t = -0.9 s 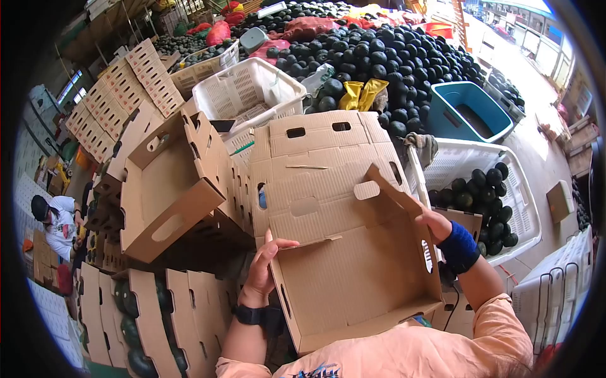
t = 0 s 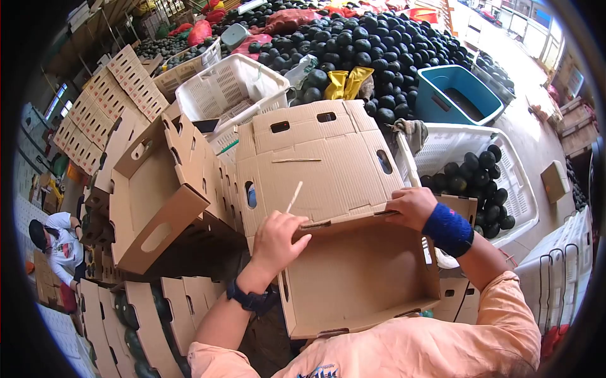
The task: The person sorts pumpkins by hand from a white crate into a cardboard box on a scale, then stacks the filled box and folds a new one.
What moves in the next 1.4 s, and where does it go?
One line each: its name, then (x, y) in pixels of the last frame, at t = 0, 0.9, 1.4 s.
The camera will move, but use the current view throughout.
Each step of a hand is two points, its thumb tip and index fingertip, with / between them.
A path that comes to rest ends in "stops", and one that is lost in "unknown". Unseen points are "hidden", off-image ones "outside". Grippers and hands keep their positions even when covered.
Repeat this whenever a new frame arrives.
folded cardboard box: (358, 272) (494, 191) (494, 191)
flat cardboard box blank: (317, 178) (322, 181) (350, 151)
left hand: (308, 235)/(302, 216) (255, 224)/(248, 213) (236, 221)/(222, 189)
right hand: (392, 220)/(395, 211) (396, 185)/(399, 176) (444, 174)/(445, 171)

